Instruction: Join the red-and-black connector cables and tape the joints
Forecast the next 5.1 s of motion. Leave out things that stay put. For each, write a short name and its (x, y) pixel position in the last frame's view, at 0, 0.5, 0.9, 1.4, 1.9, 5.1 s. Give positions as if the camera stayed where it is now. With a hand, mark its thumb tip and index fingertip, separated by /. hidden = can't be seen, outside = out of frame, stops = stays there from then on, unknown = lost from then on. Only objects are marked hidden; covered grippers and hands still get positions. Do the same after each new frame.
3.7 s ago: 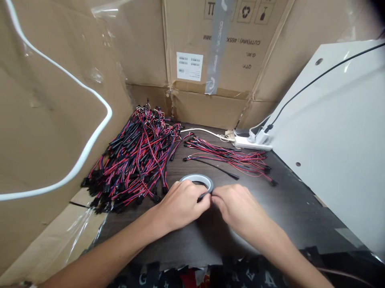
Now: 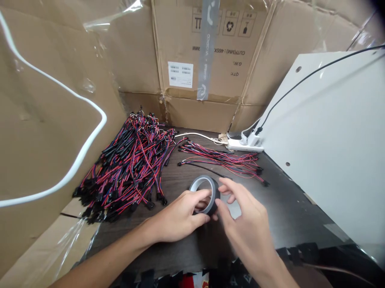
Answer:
roll of black tape: (204, 196) (204, 195) (200, 191) (191, 190) (190, 188) (199, 189)
left hand: (212, 221)/(228, 199) (211, 216)/(226, 198) (203, 204)/(214, 198) (201, 201)/(208, 200) (197, 202)/(205, 195) (200, 209)/(209, 188)
right hand: (223, 200)/(219, 182) (224, 199)/(216, 188) (220, 213)/(226, 225) (212, 207)/(206, 191) (209, 200)/(206, 209) unknown

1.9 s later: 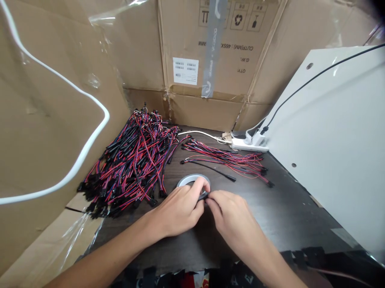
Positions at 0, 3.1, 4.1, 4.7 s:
roll of black tape: (194, 186) (203, 188) (201, 186) (195, 188)
left hand: (201, 200)/(209, 194) (204, 207)/(213, 187) (204, 200)/(213, 192) (206, 197)/(214, 194)

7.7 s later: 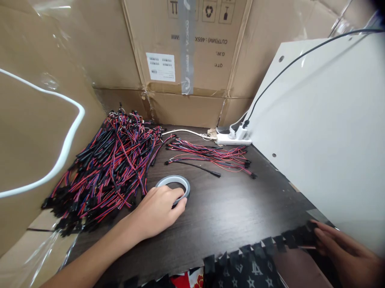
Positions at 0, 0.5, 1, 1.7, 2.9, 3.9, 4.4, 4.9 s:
roll of black tape: (173, 189) (172, 188) (185, 191) (188, 197) (177, 193) (175, 190) stops
left hand: (185, 198)/(179, 206) (185, 199)/(179, 207) (189, 209)/(196, 205) (196, 219)/(205, 203) (189, 204)/(192, 193) (186, 196)/(181, 207) (187, 197)/(182, 207) (187, 202)/(181, 211)

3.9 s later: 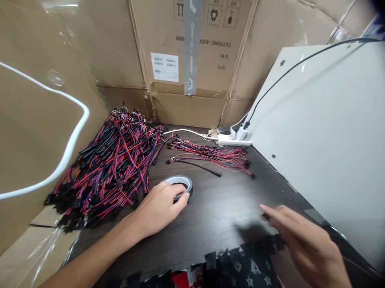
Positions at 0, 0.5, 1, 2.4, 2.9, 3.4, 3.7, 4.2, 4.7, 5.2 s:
roll of black tape: (177, 188) (176, 188) (176, 188) (176, 189) (176, 189) (171, 185) (171, 183) (184, 188) stops
left hand: (189, 194)/(183, 205) (189, 195)/(184, 205) (189, 199)/(183, 208) (189, 201)/(182, 209) (189, 201)/(181, 210) (183, 197)/(178, 202) (181, 197)/(179, 198) (192, 208)/(201, 187) (194, 209)/(203, 191) (192, 208)/(203, 193)

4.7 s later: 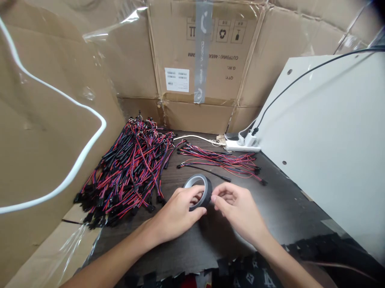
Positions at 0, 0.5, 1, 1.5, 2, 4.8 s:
roll of black tape: (198, 191) (199, 192) (198, 192) (196, 192) (197, 195) (182, 181)
left hand: (207, 211)/(215, 194) (205, 210)/(214, 196) (205, 209)/(209, 203) (205, 208)/(206, 206) (206, 207)/(203, 213) (192, 197)/(185, 200)
right hand: (212, 197)/(213, 200) (215, 202)/(216, 207) (212, 198)/(217, 198) (216, 198)/(223, 196) (219, 197)/(233, 203) (249, 205)/(232, 210)

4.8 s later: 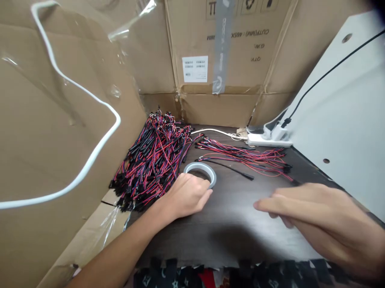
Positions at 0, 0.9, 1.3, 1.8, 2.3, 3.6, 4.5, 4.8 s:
roll of black tape: (200, 174) (140, 146) stops
red-and-black connector cable: (227, 160) (224, 161) (219, 178) (226, 183) (225, 182) (228, 174) (226, 184) (222, 185)
left hand: (210, 191)/(202, 194) (146, 154)/(149, 154) (206, 189)/(206, 182) (198, 184)/(201, 185) (192, 168)/(200, 171) (215, 175)/(214, 178) (216, 182)/(218, 186) (215, 182)/(219, 186)
right hand: (279, 208)/(258, 211) (234, 167)/(229, 169) (230, 187)/(228, 190) (278, 185)/(275, 184) (291, 195)/(293, 205) (308, 177)/(301, 175) unknown

